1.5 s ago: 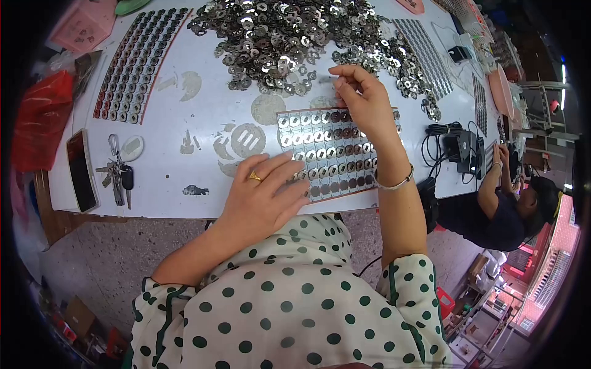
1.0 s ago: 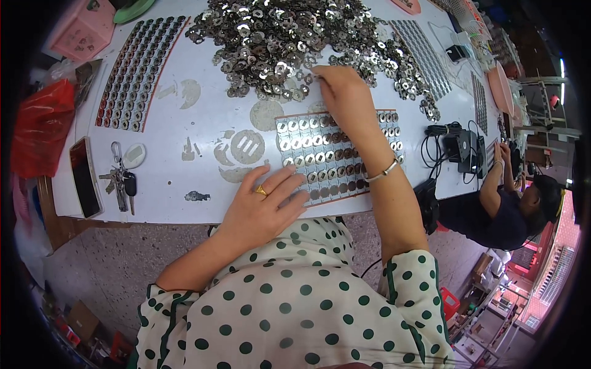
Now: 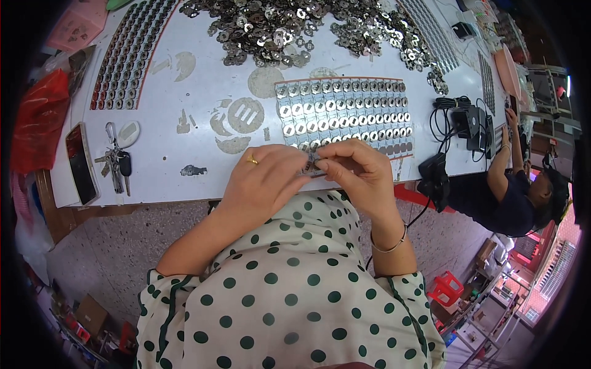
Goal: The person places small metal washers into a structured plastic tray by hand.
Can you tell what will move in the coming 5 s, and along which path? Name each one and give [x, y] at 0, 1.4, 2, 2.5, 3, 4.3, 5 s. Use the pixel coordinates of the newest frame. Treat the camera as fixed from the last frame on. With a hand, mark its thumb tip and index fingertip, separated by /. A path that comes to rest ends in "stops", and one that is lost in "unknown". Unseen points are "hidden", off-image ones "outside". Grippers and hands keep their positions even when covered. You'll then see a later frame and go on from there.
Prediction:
rectangular washer tray with red edges: [344, 122] [344, 122] [344, 122] [344, 122] [344, 122] [353, 136] [349, 123]
small metal washer: hidden hidden [348, 86] [334, 154] [325, 164] hidden hidden
small metal washer: hidden hidden hidden hidden hidden [300, 54] [326, 66]
left hand: [297, 177]/[297, 158] [297, 193]/[311, 178] [299, 194]/[313, 179] [301, 194]/[314, 181] [305, 195]/[313, 182] [311, 196]/[322, 184] [317, 184]/[329, 171]
right hand: [322, 167]/[320, 153] [323, 66]/[313, 48] [346, 91]/[335, 75] [338, 166]/[337, 151] [328, 168]/[332, 162] [310, 62]/[301, 48] [335, 71]/[330, 61]

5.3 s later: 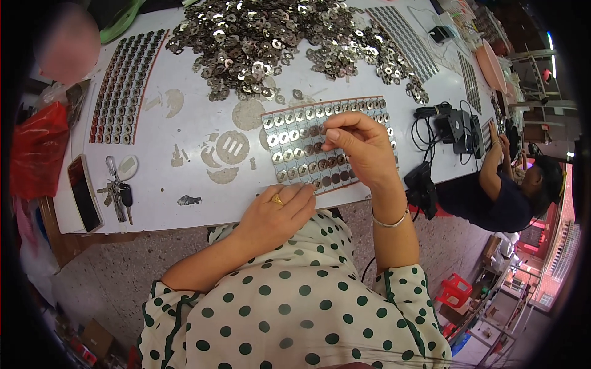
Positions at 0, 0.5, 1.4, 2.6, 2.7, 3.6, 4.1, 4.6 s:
small metal washer: [324, 132] [324, 184] [326, 182] [326, 183] [326, 183] hidden hidden hidden
small metal washer: hidden hidden hidden [299, 96] [303, 101] [329, 179] [330, 179] [325, 180]
right hand: [330, 133]/[326, 123] [330, 186]/[329, 179] [333, 185]/[331, 177] [305, 100]/[300, 89] [308, 103]/[302, 93] [335, 181]/[331, 173] [333, 184]/[338, 177] [302, 116]/[302, 106]

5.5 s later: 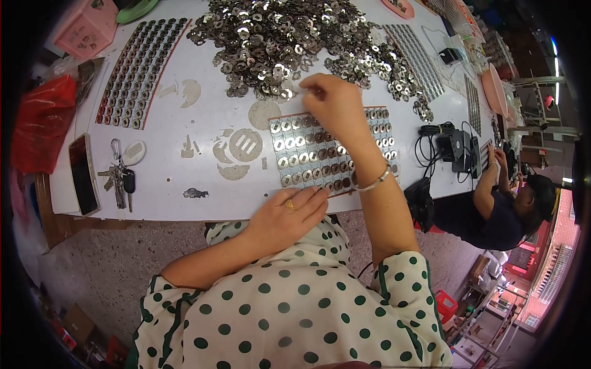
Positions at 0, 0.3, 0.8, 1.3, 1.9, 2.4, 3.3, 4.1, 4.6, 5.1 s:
small metal washer: [298, 88] [350, 124] [354, 162] [342, 182] [343, 183] [343, 183] [333, 188] [333, 188] hidden hidden
small metal washer: hidden hidden hidden hidden hidden hidden [300, 75] [355, 162] [341, 184] [342, 190]
right hand: [307, 99]/[306, 85] [348, 126]/[344, 116] [356, 164]/[359, 150] [347, 186]/[345, 180] [343, 189]/[347, 178] [345, 188]/[348, 179] [316, 86]/[306, 74] [360, 163]/[357, 153] [343, 190]/[346, 181] [344, 197]/[349, 189]

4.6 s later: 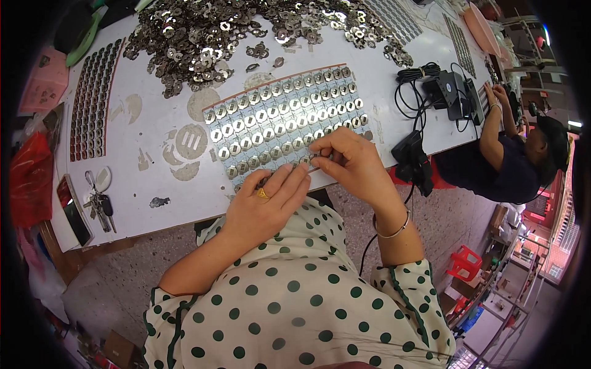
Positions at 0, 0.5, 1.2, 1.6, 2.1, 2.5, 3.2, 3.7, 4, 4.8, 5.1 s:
small metal washer: [278, 63] [278, 63] [278, 63] [278, 63] [311, 106] [318, 146] [317, 156] [319, 160] stops
small metal washer: [252, 67] [252, 67] [252, 67] [252, 67] [252, 67] [252, 67] [252, 67] [252, 67] [252, 67] [327, 134] [329, 155]
left hand: [290, 196]/[301, 180] [291, 199]/[305, 180] [296, 199]/[307, 181] [295, 199]/[312, 177] [291, 193]/[306, 169] [289, 191]/[302, 171] [286, 190]/[300, 171] [290, 193]/[303, 172] [290, 193]/[306, 171] stops
right hand: [317, 163]/[317, 152] [320, 170]/[323, 160] [327, 171]/[328, 160] [289, 66]/[286, 55] [317, 108]/[315, 99] [329, 149]/[323, 139] [323, 162]/[322, 151] [324, 151]/[325, 142] [264, 67]/[257, 58] [335, 128]/[334, 120] [335, 158]/[334, 153]

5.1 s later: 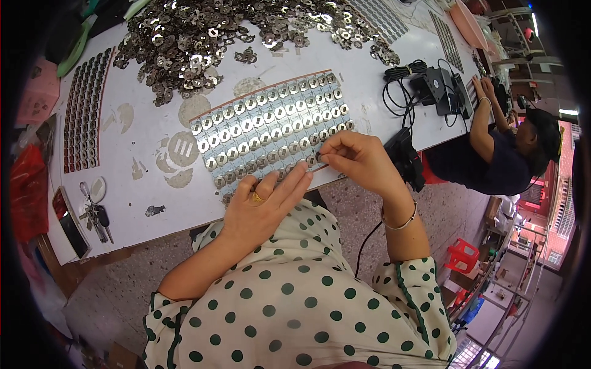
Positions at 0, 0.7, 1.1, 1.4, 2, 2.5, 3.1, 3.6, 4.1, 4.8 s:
small metal washer: hidden hidden hidden [250, 53] [295, 49] [323, 149] [324, 152] [319, 156] stops
small metal washer: hidden hidden hidden hidden hidden hidden hidden hidden [256, 53] [334, 136]
left hand: [280, 198]/[302, 175] [280, 197]/[300, 176] [283, 197]/[301, 175] [284, 198]/[304, 176] [284, 200]/[302, 178] [295, 194]/[308, 173] stops
right hand: [326, 159]/[324, 154] [325, 164]/[325, 146] [328, 141]/[325, 129] [258, 56]/[250, 49] [306, 48]/[297, 40] [332, 155]/[323, 142] [326, 154]/[327, 142] [335, 146]/[332, 133] [263, 61]/[254, 48] [343, 143]/[340, 134]

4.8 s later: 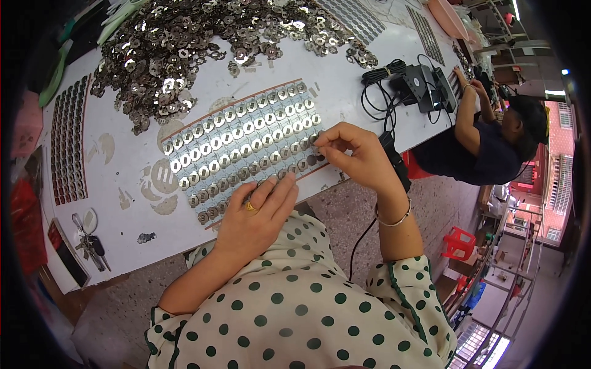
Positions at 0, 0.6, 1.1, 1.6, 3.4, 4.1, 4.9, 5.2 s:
small metal washer: [314, 148] [310, 161] stops
small metal washer: hidden hidden hidden hidden [331, 142] [323, 158] stops
left hand: [282, 210]/[290, 189] [279, 208]/[288, 191] [283, 210]/[291, 191] [281, 213]/[295, 192] [289, 200]/[292, 193] [292, 199]/[295, 196] stops
right hand: [324, 153]/[320, 144] [313, 164]/[312, 154] [315, 173]/[320, 164] [276, 93]/[267, 77] [334, 148]/[332, 131] [329, 162]/[325, 149] [325, 165]/[324, 144] [325, 163]/[326, 143]

